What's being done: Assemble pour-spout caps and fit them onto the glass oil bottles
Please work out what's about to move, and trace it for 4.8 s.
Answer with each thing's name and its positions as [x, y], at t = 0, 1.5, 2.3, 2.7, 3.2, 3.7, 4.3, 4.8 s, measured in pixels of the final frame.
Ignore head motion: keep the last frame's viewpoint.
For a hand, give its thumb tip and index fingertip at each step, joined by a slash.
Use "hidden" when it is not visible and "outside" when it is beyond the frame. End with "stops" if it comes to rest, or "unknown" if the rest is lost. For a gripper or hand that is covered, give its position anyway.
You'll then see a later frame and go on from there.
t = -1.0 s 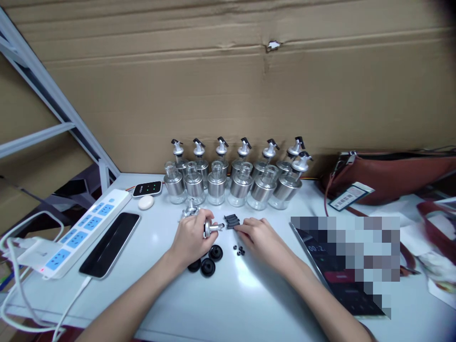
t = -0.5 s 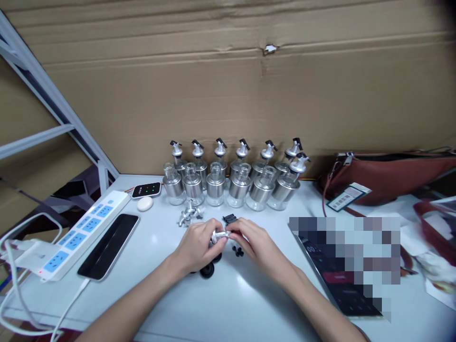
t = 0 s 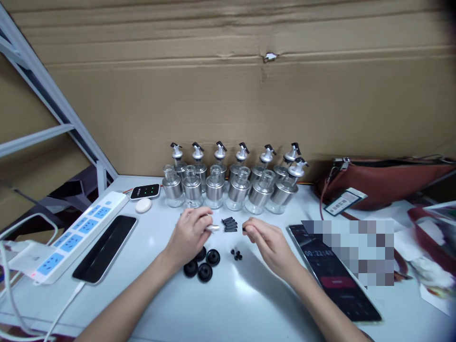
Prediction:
silver pour spout: [212, 228] [211, 224] [223, 231] [224, 235] [214, 242] [210, 243] [215, 234] [211, 234]
small black spout plug: [244, 229] [233, 253] hidden hidden hidden hidden hidden hidden
round black stopper with silver rim: hidden hidden [231, 230] [231, 237] [221, 245] [217, 247] [223, 237] [218, 238]
left hand: [211, 224]/[215, 226] [212, 222]/[213, 222] [223, 236]/[224, 231] [225, 239]/[223, 237] [218, 236]/[204, 247] [215, 232]/[193, 250] [218, 238]/[209, 238] [212, 232]/[201, 243]
right hand: [245, 228]/[243, 240] [251, 248]/[227, 256] [233, 234]/[234, 232] [232, 235]/[237, 236] [223, 248]/[234, 254] [227, 253]/[223, 261] [227, 240]/[236, 242] [224, 247]/[228, 252]

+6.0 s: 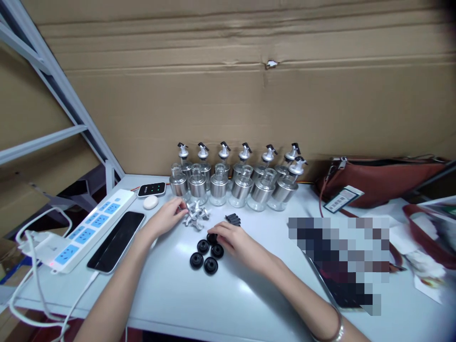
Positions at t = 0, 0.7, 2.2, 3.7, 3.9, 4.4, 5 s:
glass oil bottle with steel sleeve: [282, 193] [283, 192] [261, 215] [281, 188] stops
silver pour spout: [298, 166] [297, 167] [236, 237] [224, 232] stops
black spout lever: [301, 159] [301, 160] hidden hidden hidden hidden [233, 229]
round black stopper with silver rim: [295, 172] [294, 173] [242, 233] [232, 231] [232, 236] [220, 248] [221, 243]
left hand: [188, 209]/[185, 212] [204, 211]/[196, 223] [237, 245]/[216, 253] [223, 235]/[217, 242] [221, 232]/[223, 237] [220, 236]/[232, 224] [227, 240]/[231, 215]
right hand: [221, 236]/[207, 234] [273, 192]/[292, 185] [265, 211]/[255, 204] [282, 197]/[299, 183] [276, 196]/[285, 186] [227, 245]/[223, 240] [228, 238]/[226, 231]

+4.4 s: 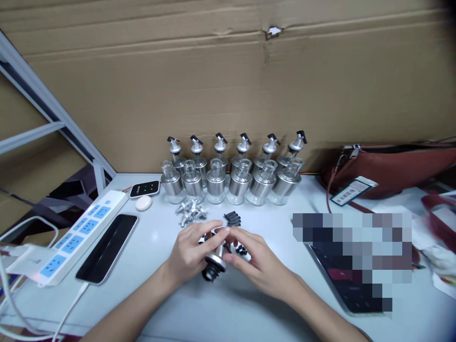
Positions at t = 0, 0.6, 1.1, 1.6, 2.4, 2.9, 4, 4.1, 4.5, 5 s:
silver pour spout: [219, 252] [223, 248] [221, 243] [215, 249] [219, 255] [222, 262] [215, 249] [217, 247] [220, 245] [220, 241]
black spout lever: hidden [231, 240] [228, 236] [222, 244] [227, 246] [232, 249] [237, 228] stops
small black spout plug: hidden hidden hidden hidden hidden hidden [222, 238] [225, 237] [226, 239] [242, 229]
round black stopper with silver rim: [214, 266] [216, 258] [215, 252] [212, 255] [214, 262] [217, 269] hidden hidden hidden hidden
left hand: [216, 243]/[229, 230] [224, 247]/[228, 219] [220, 253]/[220, 247] [224, 256]/[218, 255] [224, 266]/[214, 263] [221, 268]/[214, 269] [223, 246]/[217, 248] [222, 245]/[219, 248] [224, 247]/[222, 248] [222, 242]/[223, 242]
right hand: [223, 257]/[219, 248] [225, 246]/[223, 237] [225, 244]/[222, 227] [218, 257]/[217, 232] [223, 259]/[224, 243] [242, 243]/[234, 248] [245, 227]/[237, 229] [240, 226]/[234, 228] [227, 237]/[225, 244] [241, 223]/[248, 240]

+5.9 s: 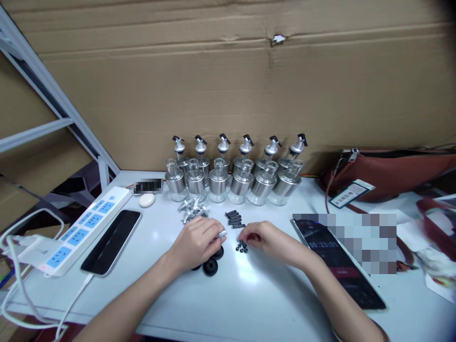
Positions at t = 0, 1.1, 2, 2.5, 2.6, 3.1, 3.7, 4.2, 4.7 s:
silver pour spout: [221, 234] [221, 233] [224, 232] [216, 232] [215, 233] [211, 231] [216, 232] [213, 228] [194, 201]
round black stopper with silver rim: hidden hidden [231, 232] [223, 235] [221, 237] [217, 235] [224, 235] [220, 232] [236, 220]
left hand: [223, 235]/[223, 235] [223, 235]/[223, 235] [222, 233]/[226, 232] [218, 231]/[211, 238] [217, 230]/[208, 239] [214, 223]/[204, 234] [216, 235]/[212, 233] [207, 218]/[200, 228] [192, 201]/[193, 201]
right hand: [253, 239]/[240, 244] [255, 241]/[234, 249] [232, 227]/[230, 230] [223, 233]/[234, 236] [221, 235]/[233, 238] [224, 241]/[225, 250] [223, 239]/[238, 239] [230, 239]/[231, 252] [244, 222]/[239, 219]

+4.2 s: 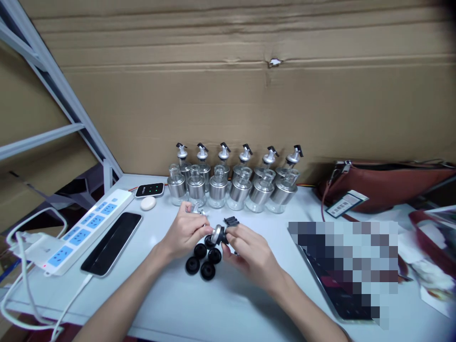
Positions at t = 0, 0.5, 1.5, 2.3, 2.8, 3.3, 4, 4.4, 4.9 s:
silver pour spout: [212, 232] [194, 205] [197, 212] hidden hidden hidden hidden hidden hidden
round black stopper with silver rim: [218, 236] [234, 225] [218, 246] stops
glass oil bottle with steel sleeve: [284, 173] [284, 173] [284, 173] [284, 173] [285, 172] [280, 190] [266, 237] [265, 238] [263, 240]
silver pour spout: [294, 155] [294, 155] [294, 155] [294, 155] [295, 154] [279, 179] [237, 243] [231, 245] [228, 244]
black spout lever: [299, 149] [299, 149] [299, 149] [299, 149] [298, 148] [279, 174] [230, 244] [224, 250] [220, 249]
left hand: [207, 222]/[199, 232] [192, 205]/[193, 205] [202, 217]/[202, 206] [201, 215]/[202, 205] [206, 222]/[207, 210] [204, 220]/[206, 211] [222, 260]/[225, 223] [224, 246]/[220, 246] [219, 247]/[214, 244]
right hand: [228, 243]/[228, 254] [241, 226]/[237, 224] [206, 276]/[207, 235] [220, 231]/[221, 206] [290, 164]/[296, 159] unknown

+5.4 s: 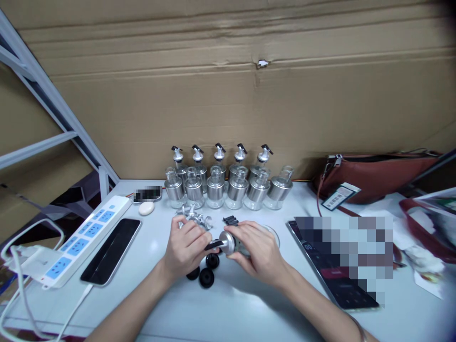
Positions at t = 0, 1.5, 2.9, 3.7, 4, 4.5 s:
glass oil bottle with steel sleeve: [260, 238] [272, 213] [280, 198] [280, 189] stops
silver pour spout: [225, 243] [216, 228] [216, 226] [227, 241] [227, 244] [213, 221]
black spout lever: [214, 244] [206, 225] [206, 224] [220, 234] [226, 243] [241, 239]
left hand: [217, 246]/[211, 241] [209, 230]/[200, 237] [208, 227]/[199, 236] [221, 239]/[211, 244] [228, 247]/[216, 251] [207, 221]/[202, 231]
right hand: [228, 258]/[223, 231] [286, 203]/[284, 189] [283, 196]/[290, 183] [246, 223]/[240, 220] [233, 240]/[230, 242] [246, 234]/[246, 243]

